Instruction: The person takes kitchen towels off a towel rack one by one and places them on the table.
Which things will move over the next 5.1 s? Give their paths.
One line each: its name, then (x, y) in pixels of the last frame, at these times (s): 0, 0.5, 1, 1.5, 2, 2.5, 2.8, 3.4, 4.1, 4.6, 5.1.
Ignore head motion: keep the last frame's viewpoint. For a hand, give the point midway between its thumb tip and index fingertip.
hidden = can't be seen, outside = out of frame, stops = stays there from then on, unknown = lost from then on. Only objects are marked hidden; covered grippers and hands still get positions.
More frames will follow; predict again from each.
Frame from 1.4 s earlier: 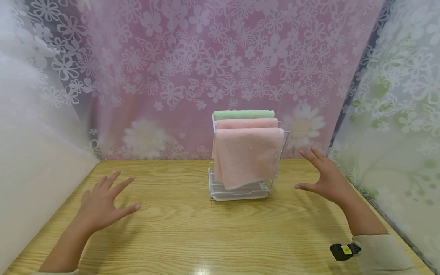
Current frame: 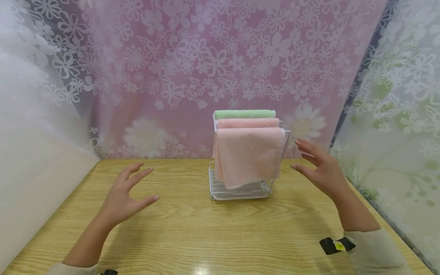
left hand: (161, 182) (171, 180) (177, 177) (184, 171) (194, 167) (203, 164) (209, 163) (219, 157) (228, 144) (235, 138) (243, 137)
right hand: (298, 155) (298, 147) (297, 139) (293, 134) stops

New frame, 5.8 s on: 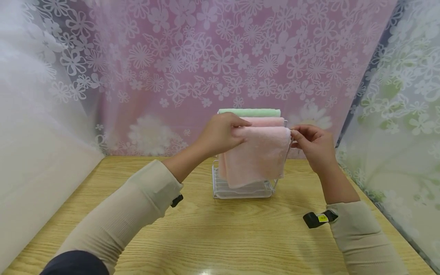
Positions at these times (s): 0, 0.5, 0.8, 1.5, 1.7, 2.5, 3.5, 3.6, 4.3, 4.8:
pink towel: (254, 154) (254, 155) (254, 154) (254, 154) (254, 151) (252, 146) (249, 155) (248, 155) (244, 158) (243, 160)
left hand: (254, 131) (258, 134) (261, 134) (262, 131) (262, 128) (261, 122) (253, 133) (252, 135) (243, 143) (236, 149)

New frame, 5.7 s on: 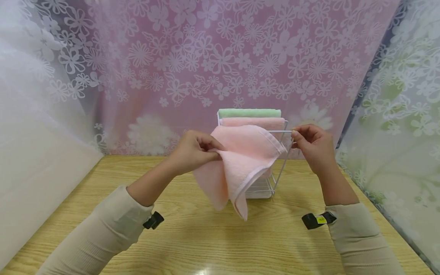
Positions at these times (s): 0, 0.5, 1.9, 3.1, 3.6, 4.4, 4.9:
pink towel: (236, 163) (230, 164) (194, 181) (178, 180) (180, 179) (183, 176) (183, 175)
left hand: (227, 154) (220, 154) (197, 157) (183, 157) (185, 154) (191, 150) (190, 149)

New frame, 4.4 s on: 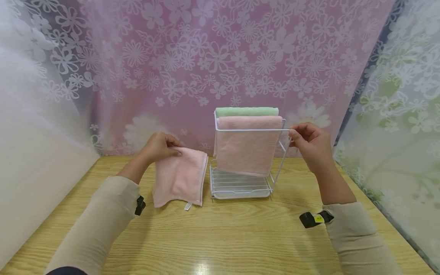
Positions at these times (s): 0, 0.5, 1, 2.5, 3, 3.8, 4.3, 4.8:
left hand: (188, 150) (188, 149) (188, 152) (181, 156) (184, 154) (187, 153) (188, 153) (191, 154)

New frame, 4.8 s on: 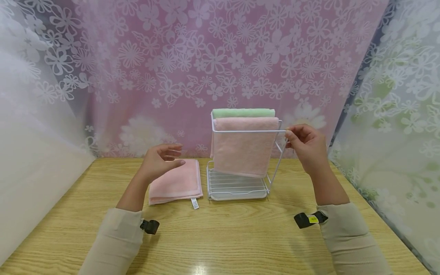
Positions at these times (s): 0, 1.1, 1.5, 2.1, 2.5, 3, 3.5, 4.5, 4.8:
left hand: (188, 155) (200, 151) (204, 147) (210, 141) (215, 137) (223, 132) (232, 130) (241, 121) (244, 119)

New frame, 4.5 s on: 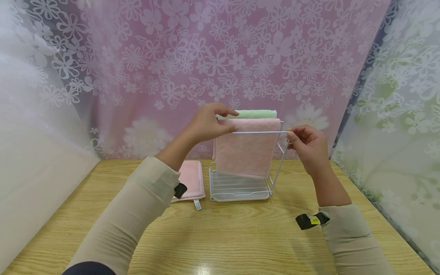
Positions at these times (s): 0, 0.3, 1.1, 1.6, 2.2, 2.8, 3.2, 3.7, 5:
pink towel: (247, 148) (247, 148) (247, 148) (247, 147) (247, 147) (246, 144) (246, 141) (247, 140) (249, 138)
left hand: (242, 122) (245, 121) (250, 122) (253, 124) (252, 123) (251, 118) (251, 115) (252, 114) (248, 120)

